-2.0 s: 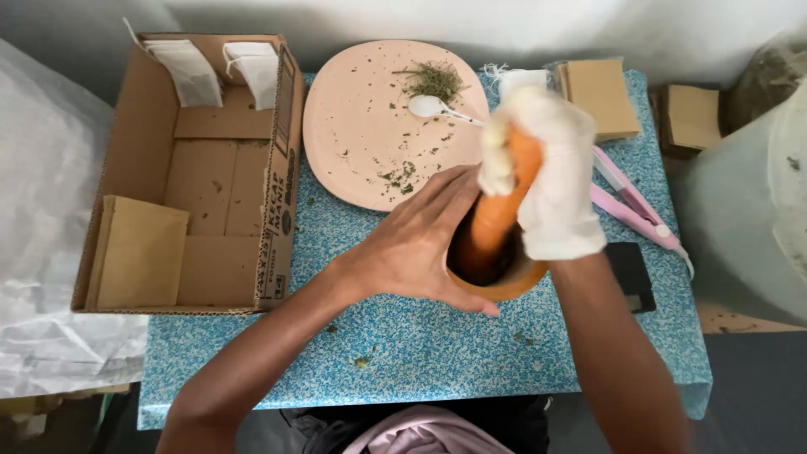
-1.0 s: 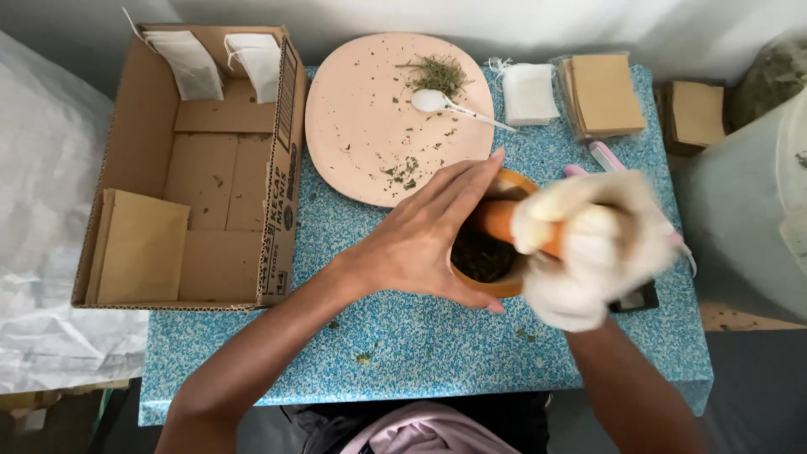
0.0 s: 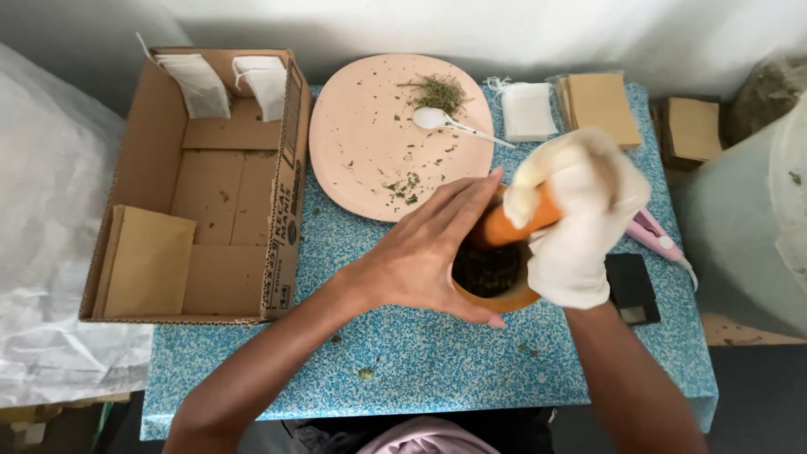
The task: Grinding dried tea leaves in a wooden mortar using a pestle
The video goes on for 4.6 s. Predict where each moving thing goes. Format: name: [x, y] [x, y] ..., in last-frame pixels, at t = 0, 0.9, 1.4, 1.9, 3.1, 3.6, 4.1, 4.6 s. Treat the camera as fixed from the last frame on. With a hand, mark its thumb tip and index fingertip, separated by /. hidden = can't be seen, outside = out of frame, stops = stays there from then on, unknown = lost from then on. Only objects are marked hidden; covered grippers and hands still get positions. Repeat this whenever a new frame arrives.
orange wooden pestle: [532, 211] [532, 215] [545, 210] [528, 211] [539, 217] [519, 232] [550, 241] [525, 213]
right hand: [556, 166]/[529, 182] [560, 141]/[546, 180] [586, 152]/[543, 178] [549, 120]/[547, 163] [557, 166]/[539, 180] [514, 188]/[495, 212] [523, 199]/[528, 250] [543, 145]/[517, 180]

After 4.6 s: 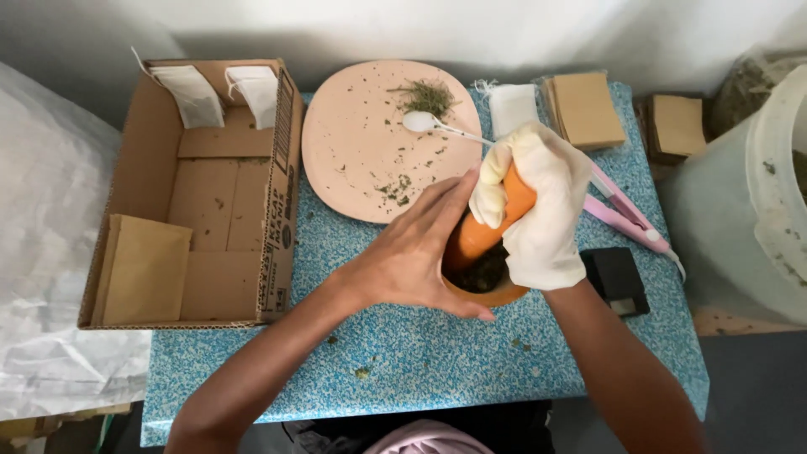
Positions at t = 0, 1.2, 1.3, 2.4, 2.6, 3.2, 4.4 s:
orange wooden pestle: [504, 208] [507, 220] [508, 227] [521, 212] [534, 212] [534, 214] [521, 220]
left hand: [485, 323]/[474, 172] [486, 324]/[479, 176] [484, 326]/[483, 186] [488, 325]/[476, 170] stops
right hand: [518, 143]/[497, 177] [498, 161]/[487, 209] [480, 196]/[487, 228] [537, 146]/[519, 178] [542, 157]/[525, 186] [548, 157]/[530, 186] [533, 169]/[515, 187]

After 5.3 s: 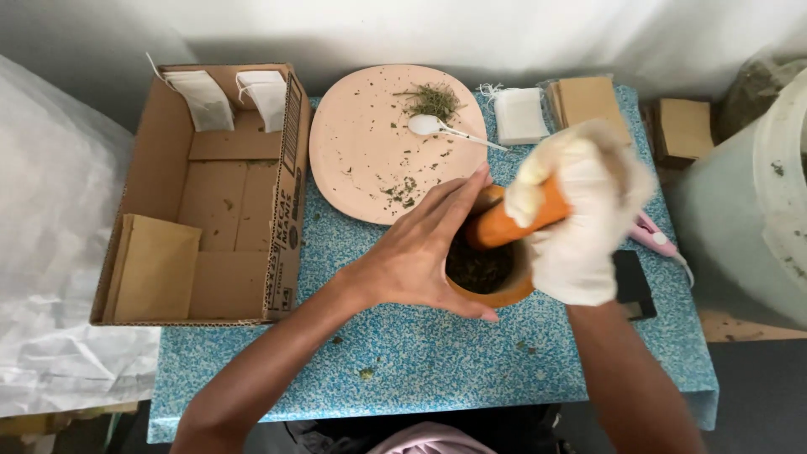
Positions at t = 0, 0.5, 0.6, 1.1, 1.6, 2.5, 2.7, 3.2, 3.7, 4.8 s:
orange wooden pestle: [536, 206] [524, 198] [543, 194] [535, 200] [529, 199] [537, 192] [537, 186] [518, 197] [521, 209] [512, 219]
right hand: [564, 147]/[541, 171] [545, 137]/[528, 166] [578, 127]/[548, 158] [564, 137]/[538, 167] [546, 127]/[534, 158] [552, 130]/[533, 161] [557, 121]/[538, 154] [513, 144]/[511, 174] [507, 166]/[507, 186] [507, 184]/[513, 208]

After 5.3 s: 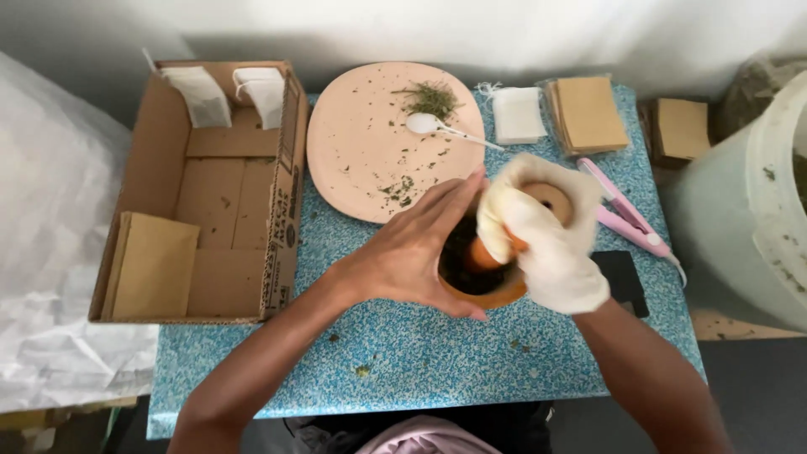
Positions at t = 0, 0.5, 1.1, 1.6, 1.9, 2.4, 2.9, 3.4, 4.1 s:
orange wooden pestle: [511, 231] [498, 248] [496, 220] [507, 241] [502, 218] [516, 206] [534, 210] [518, 212] [517, 238]
right hand: [490, 195]/[499, 227] [474, 215]/[488, 248] [479, 177]/[479, 207] [482, 210]/[481, 231] [522, 166]/[504, 194] [516, 147]/[511, 175] [533, 152]/[525, 182] [522, 142]/[517, 173] [511, 182]/[508, 215]

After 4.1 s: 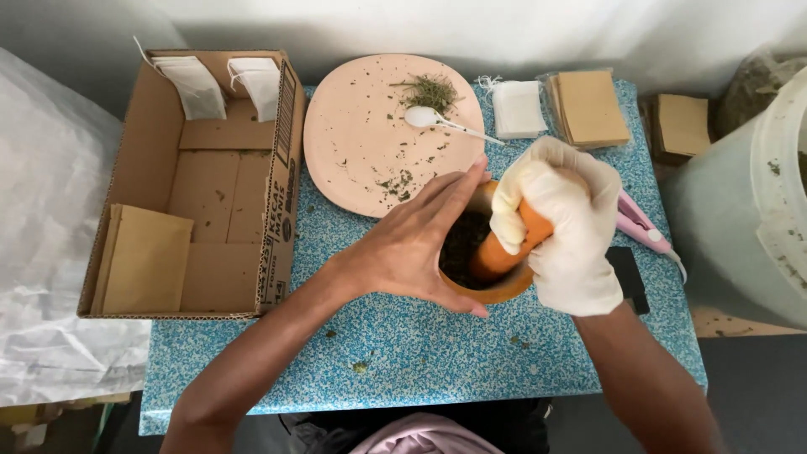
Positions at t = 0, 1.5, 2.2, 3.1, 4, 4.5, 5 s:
orange wooden pestle: [522, 230] [559, 207] [533, 200] [530, 200] [527, 208] [541, 225] [515, 217]
left hand: [479, 319]/[479, 165] [492, 340]/[492, 187] [493, 335]/[489, 179] [490, 321]/[495, 184] [487, 323]/[494, 187] [486, 320]/[489, 184] [487, 322]/[496, 187]
right hand: [517, 172]/[513, 206] [574, 159]/[583, 167] [515, 158]/[537, 158] [510, 186]/[528, 173] [510, 173]/[524, 177] [525, 203]/[532, 204] [503, 176]/[511, 184]

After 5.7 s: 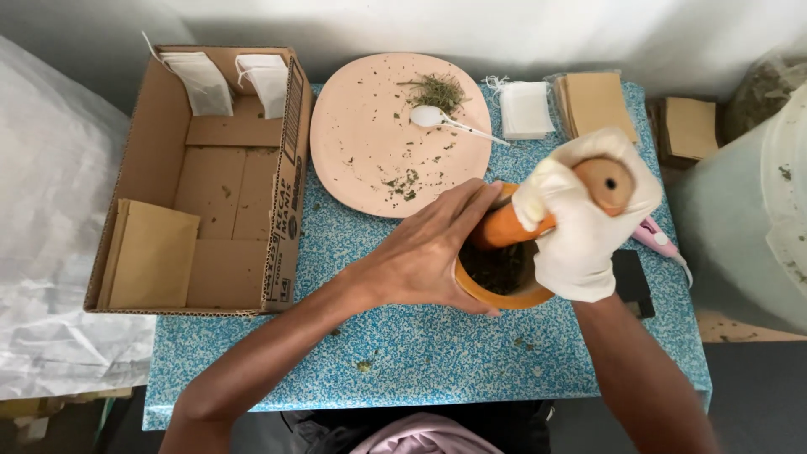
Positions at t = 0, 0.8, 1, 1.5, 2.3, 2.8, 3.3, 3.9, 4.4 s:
orange wooden pestle: [540, 212] [543, 210] [531, 207] [551, 206] [558, 213] [536, 220] [548, 204] [551, 212] [543, 229]
right hand: [540, 175]/[547, 173] [527, 186]/[543, 177] [533, 156]/[544, 169] [543, 169]/[557, 171] [553, 178]/[562, 177] [539, 169]/[550, 182] [546, 162]/[559, 164] [540, 186]/[545, 174] [530, 196]/[539, 204]

